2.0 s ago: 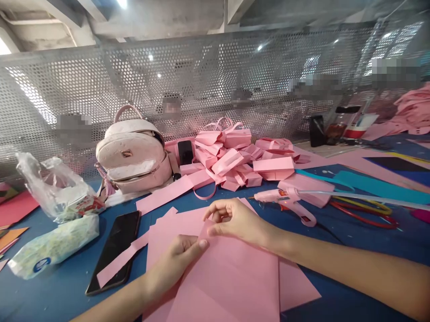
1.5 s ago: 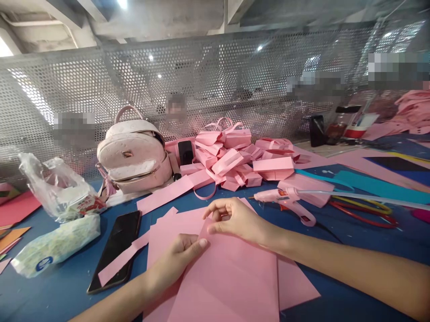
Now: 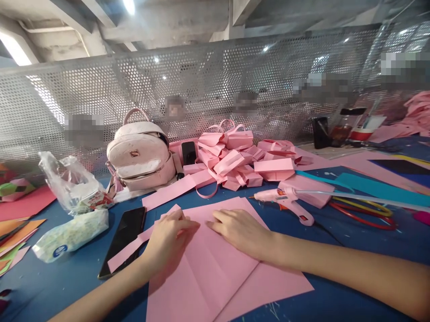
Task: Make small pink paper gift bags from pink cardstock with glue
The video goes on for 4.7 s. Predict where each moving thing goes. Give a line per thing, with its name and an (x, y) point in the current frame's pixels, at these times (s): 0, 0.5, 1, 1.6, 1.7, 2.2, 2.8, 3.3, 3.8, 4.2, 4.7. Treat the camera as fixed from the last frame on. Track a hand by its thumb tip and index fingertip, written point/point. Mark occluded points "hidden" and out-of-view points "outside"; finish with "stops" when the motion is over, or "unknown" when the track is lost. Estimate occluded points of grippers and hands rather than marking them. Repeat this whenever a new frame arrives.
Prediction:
creased pink cardstock sheet: (208, 267) (209, 253) (208, 248) (209, 250) (210, 251) (214, 256) (217, 201) (220, 219) (211, 226) (213, 250) (212, 255)
left hand: (189, 225)/(199, 229) (220, 294)/(239, 282) (215, 290)/(239, 284) (213, 299)/(239, 291) (213, 303)/(238, 289) (208, 309)/(222, 280) (164, 199)/(165, 173) (201, 236)/(199, 261) (130, 200)/(137, 172) (199, 286)/(216, 266) (216, 309)/(204, 299)
right hand: (219, 225)/(214, 229) (222, 227)/(205, 217) (230, 256)/(211, 230) outside/(228, 266) (260, 320)/(232, 269) (262, 276)/(249, 251) (246, 213)/(247, 223) (245, 221)/(244, 230) (255, 225)/(226, 216) (242, 269)/(223, 260) (250, 265)/(257, 275)

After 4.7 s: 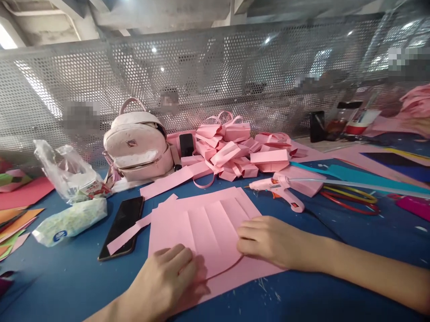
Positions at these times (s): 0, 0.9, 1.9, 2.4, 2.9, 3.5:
creased pink cardstock sheet: (207, 236) (207, 228) stops
left hand: (209, 280)/(199, 274) (183, 245)/(178, 263) (183, 245)/(182, 264) (184, 245)/(181, 264) (180, 247)/(177, 261) (178, 259)/(181, 270)
right hand: (242, 244)/(249, 254) (236, 232)/(251, 240) stops

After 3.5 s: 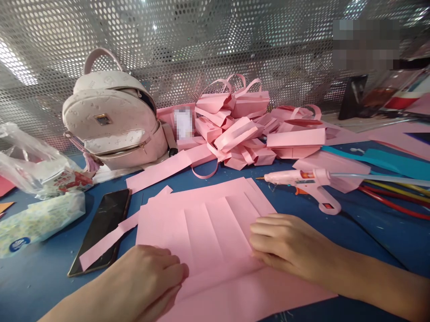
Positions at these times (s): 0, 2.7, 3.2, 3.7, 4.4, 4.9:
creased pink cardstock sheet: (207, 239) (207, 244) (208, 242) (210, 246) (222, 254) (218, 246)
right hand: (249, 250)/(269, 258) (251, 251)/(270, 262) (251, 252)/(266, 262) (252, 251)/(265, 261) outside/(229, 296) (280, 292)/(249, 279)

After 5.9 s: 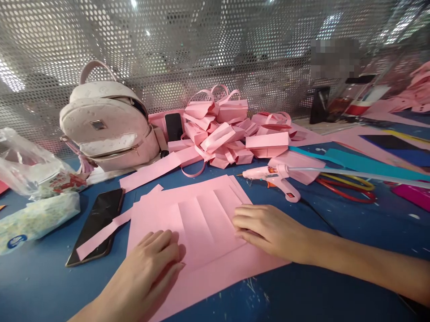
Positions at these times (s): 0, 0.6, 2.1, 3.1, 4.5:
left hand: (181, 257)/(180, 271) (178, 255)/(182, 263) (169, 256)/(168, 273) (216, 294)/(232, 265) (184, 242)/(184, 253)
right hand: (234, 231)/(246, 240) (236, 231)/(249, 240) (238, 239)/(251, 249) (242, 236)/(242, 245) (229, 250)/(243, 262)

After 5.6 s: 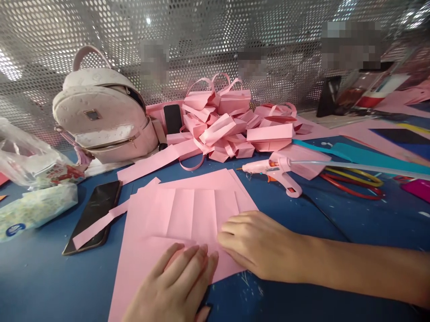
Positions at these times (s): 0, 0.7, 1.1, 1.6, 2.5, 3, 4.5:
creased pink cardstock sheet: (191, 223) (196, 222) (198, 225) (186, 268) (180, 296) outside (173, 295)
left hand: (214, 297)/(217, 255) (224, 285)/(245, 254) (221, 270)/(239, 250) (154, 235)/(162, 256) (163, 235)/(171, 233) (186, 254)/(142, 266) (120, 261)/(93, 285)
right hand: (227, 248)/(235, 255) (236, 239)/(245, 246) (233, 233)/(247, 245) (232, 214)/(226, 210) (207, 211)/(219, 216) (192, 219)/(190, 236) (214, 205)/(201, 192)

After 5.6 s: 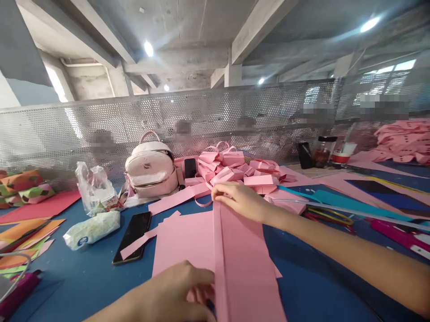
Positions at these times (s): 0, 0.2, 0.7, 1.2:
creased pink cardstock sheet: (243, 266) (244, 269) (200, 237) (198, 243)
left hand: (218, 320)/(222, 308) (220, 289)/(223, 288) (189, 261)/(203, 249) (199, 270)/(212, 262)
right hand: (216, 197)/(215, 203) (194, 223)/(195, 231) (198, 246)/(192, 233) (227, 254)/(226, 262)

